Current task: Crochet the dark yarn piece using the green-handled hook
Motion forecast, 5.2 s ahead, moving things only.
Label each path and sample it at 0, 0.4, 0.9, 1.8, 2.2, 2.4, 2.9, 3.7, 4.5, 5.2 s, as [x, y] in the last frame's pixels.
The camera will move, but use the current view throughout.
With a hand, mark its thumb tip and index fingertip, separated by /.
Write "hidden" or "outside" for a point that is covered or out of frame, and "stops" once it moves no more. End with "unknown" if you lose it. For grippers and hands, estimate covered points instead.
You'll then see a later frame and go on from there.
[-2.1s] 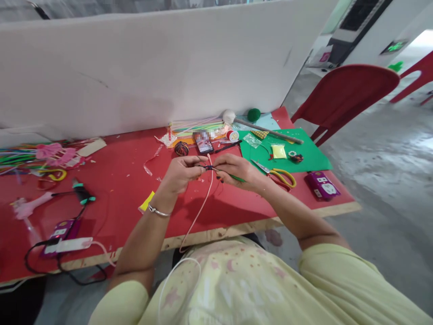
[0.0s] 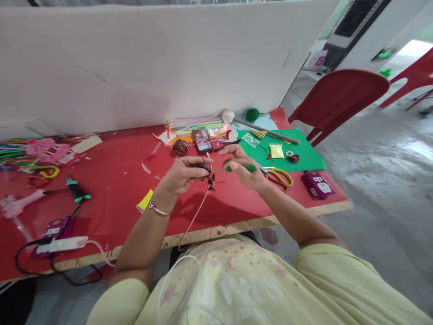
green-handled crochet hook: [240, 168] [228, 174] [235, 175] [233, 177] [230, 179] [231, 179] [239, 180] [246, 175] stops
dark yarn crochet piece: [210, 179] [212, 167] [209, 178] [214, 173] [215, 169] [212, 172] [210, 175] [211, 177] [212, 174] [213, 173]
left hand: [209, 173]/[212, 161] [213, 162]/[208, 149] [207, 173]/[209, 158] [213, 164]/[213, 152] [214, 164]/[212, 153] [211, 166]/[211, 155] stops
right hand: [228, 166]/[220, 170] [224, 165]/[212, 167] [224, 176]/[217, 171] [228, 173]/[216, 171] [221, 175]/[216, 167] [219, 180]/[216, 169] [225, 181]/[223, 173] [232, 175]/[225, 173] stops

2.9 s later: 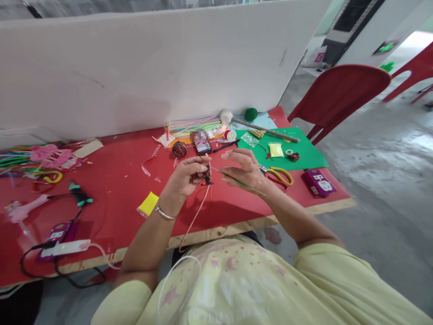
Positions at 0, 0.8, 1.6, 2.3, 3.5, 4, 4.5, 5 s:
green-handled crochet hook: [236, 181] [242, 175] [242, 175] [241, 175] [239, 169] [242, 168] stops
right hand: [223, 181]/[221, 174] [229, 175]/[222, 174] [228, 173]/[222, 173] [228, 173]/[221, 173] [229, 165]/[219, 171] [232, 164]/[224, 171] stops

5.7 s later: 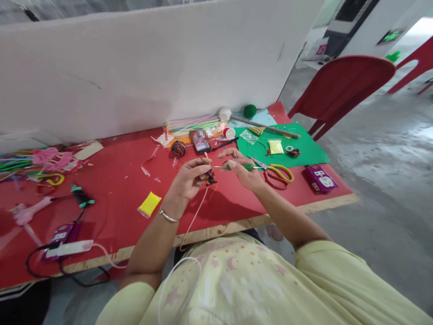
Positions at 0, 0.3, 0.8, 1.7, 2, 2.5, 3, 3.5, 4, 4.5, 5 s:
green-handled crochet hook: [239, 166] [239, 167] [235, 166] [230, 168] [230, 168] [229, 174] [234, 175] [238, 172] [233, 180] [230, 179] [236, 180]
dark yarn crochet piece: [210, 177] [210, 175] [214, 175] [219, 176] [215, 175] [207, 175] [204, 177] [204, 178] [212, 177] [213, 173] [207, 174]
left hand: [211, 168]/[209, 162] [212, 168]/[209, 161] [212, 168]/[211, 163] [212, 167]/[207, 150] [213, 169]/[210, 152] [208, 168]/[210, 154] [203, 170]/[207, 156] [203, 173]/[210, 159] [210, 172]/[215, 156] [212, 168]/[212, 154] [207, 168]/[209, 156]
right hand: [230, 161]/[221, 170] [228, 163]/[220, 170] [227, 159]/[218, 161] [225, 161]/[217, 172] [222, 163]/[217, 173] [219, 174]/[214, 169] [221, 177]/[217, 171] [225, 175]/[222, 174] [221, 179]/[219, 174] [220, 177]/[218, 171] [223, 180]/[223, 173]

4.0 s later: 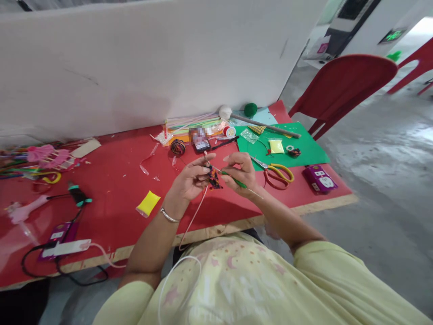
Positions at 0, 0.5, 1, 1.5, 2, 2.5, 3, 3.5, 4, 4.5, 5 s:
green-handled crochet hook: [234, 180] [231, 179] [237, 180] [244, 174] [239, 182] [240, 175] [240, 175] [239, 175] [237, 174] stops
left hand: [210, 172]/[216, 155] [213, 168]/[213, 153] [208, 168]/[210, 156] [210, 174]/[216, 162] [204, 171]/[211, 159] [207, 166]/[209, 155] [207, 167]/[208, 157] [207, 167]/[207, 156] [209, 166]/[207, 153] [209, 165]/[206, 150] [209, 162]/[206, 152]
right hand: [222, 179]/[219, 173] [221, 177]/[218, 171] [223, 180]/[223, 173] [229, 179]/[227, 175] [226, 183]/[228, 178] [227, 176]/[223, 173] [225, 174]/[222, 172] stops

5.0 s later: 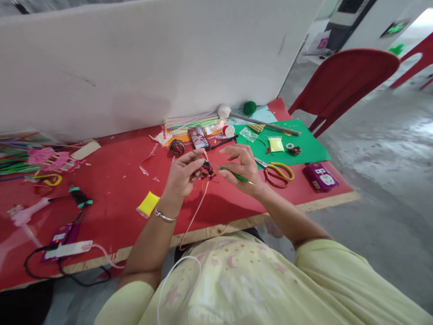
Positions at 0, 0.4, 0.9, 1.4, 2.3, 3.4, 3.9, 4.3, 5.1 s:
green-handled crochet hook: [233, 174] [232, 174] [231, 169] [231, 166] [232, 165] [232, 165] [232, 166] [229, 176] [228, 177]
right hand: [220, 173]/[218, 170] [219, 174]/[217, 171] [223, 162]/[214, 169] [226, 156]/[215, 160] [226, 157]/[216, 161] [224, 159]/[217, 163] [223, 158]/[217, 165] [217, 169]/[212, 175] [219, 176]/[216, 172]

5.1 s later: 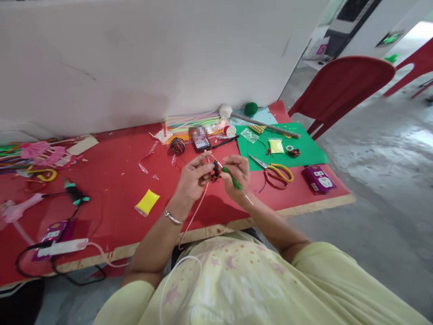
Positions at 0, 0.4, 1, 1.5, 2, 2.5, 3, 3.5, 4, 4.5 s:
dark yarn crochet piece: [214, 172] [214, 170] [207, 167] [209, 169] [209, 168] [209, 168] [207, 168] [214, 169] [210, 179] [209, 176]
left hand: [215, 166]/[211, 154] [214, 165]/[210, 153] [207, 160]/[200, 149] [207, 159]/[202, 151] [208, 160]/[204, 152] [208, 159]/[204, 152] [207, 159]/[203, 152] [216, 166]/[202, 143] [207, 168]/[206, 151] [209, 169]/[208, 152]
right hand: [222, 175]/[219, 171] [224, 172]/[217, 171] [227, 166]/[219, 173] [226, 168]/[220, 174] [225, 169]/[219, 173] [225, 169]/[219, 173] [223, 169]/[218, 174] [219, 168]/[216, 172] [223, 180]/[217, 172] [221, 182]/[219, 175]

